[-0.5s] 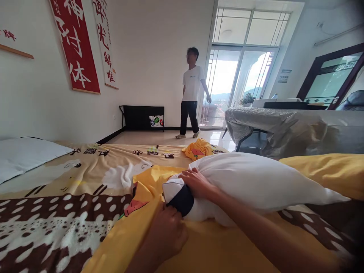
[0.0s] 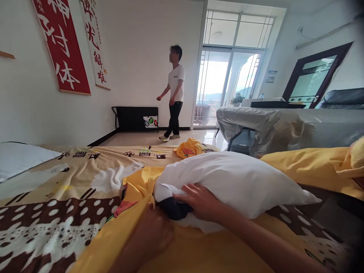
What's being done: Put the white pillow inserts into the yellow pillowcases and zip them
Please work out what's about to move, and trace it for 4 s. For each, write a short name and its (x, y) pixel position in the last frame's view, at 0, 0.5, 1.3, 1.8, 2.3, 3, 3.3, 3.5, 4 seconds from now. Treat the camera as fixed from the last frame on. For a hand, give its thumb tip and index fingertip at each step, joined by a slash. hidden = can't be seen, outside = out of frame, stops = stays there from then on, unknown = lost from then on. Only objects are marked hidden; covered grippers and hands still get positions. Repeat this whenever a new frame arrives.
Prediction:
white pillow insert: (230, 186) (236, 185) (235, 175) (241, 188) (248, 203) (239, 198) (235, 196) (233, 195) (234, 199)
yellow pillowcase with carrot print: (176, 243) (178, 232) (186, 237) (159, 226) (156, 247) (147, 221) (147, 221) (152, 222) (149, 229)
left hand: (173, 228)/(174, 227) (184, 194)/(181, 205) (205, 204)/(189, 210) (201, 186)/(195, 199) (181, 207)/(175, 217) (201, 198)/(197, 201) (192, 219)/(195, 208) (163, 240)/(168, 226) (167, 241)/(169, 247)
right hand: (189, 204)/(171, 196) (164, 205)/(164, 202) (186, 188)/(173, 185) unknown

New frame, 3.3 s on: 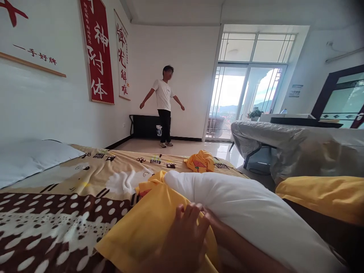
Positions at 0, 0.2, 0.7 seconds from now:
yellow pillowcase with carrot print: (156, 227) (161, 230) (157, 237)
left hand: (200, 234)/(205, 224) (171, 250)/(176, 238) (174, 252)/(176, 260)

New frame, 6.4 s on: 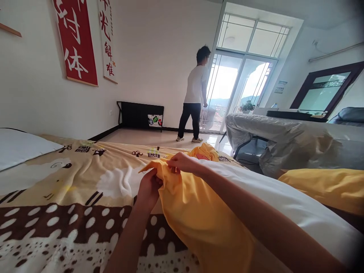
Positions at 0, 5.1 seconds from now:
yellow pillowcase with carrot print: (199, 216) (217, 221)
right hand: (168, 163)/(170, 169) (198, 163)/(192, 164)

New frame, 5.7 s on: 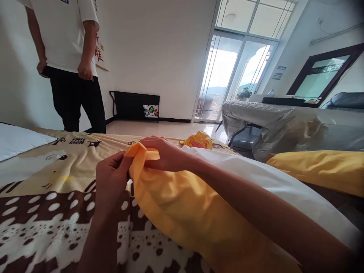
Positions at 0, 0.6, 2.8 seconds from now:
yellow pillowcase with carrot print: (199, 212) (213, 216) (215, 225)
left hand: (138, 152)/(136, 163) (157, 163)/(156, 152) (143, 153)/(145, 152)
right hand: (142, 163)/(137, 160) (155, 142)/(156, 147) (157, 158)/(153, 156)

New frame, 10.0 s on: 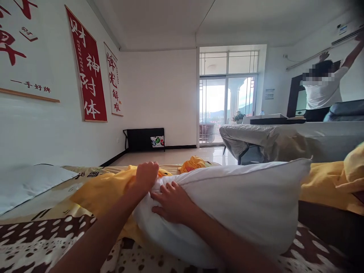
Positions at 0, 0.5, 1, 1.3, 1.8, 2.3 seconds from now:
white pillow insert: (230, 212) (229, 209) (219, 199) (222, 200) (225, 198) (252, 211)
yellow pillowcase with carrot print: (111, 197) (111, 196) (133, 189) (135, 190) (150, 190) (151, 202)
left hand: (155, 171)/(155, 171) (162, 165)/(160, 165) (163, 167)/(165, 164) (170, 165)/(169, 164) (190, 184)/(190, 184) (205, 210)/(205, 208)
right hand: (152, 211)/(152, 197) (154, 209)/(153, 195) (171, 179)/(170, 170) (175, 197)/(169, 176) (180, 196)/(174, 188) (173, 166)/(171, 162)

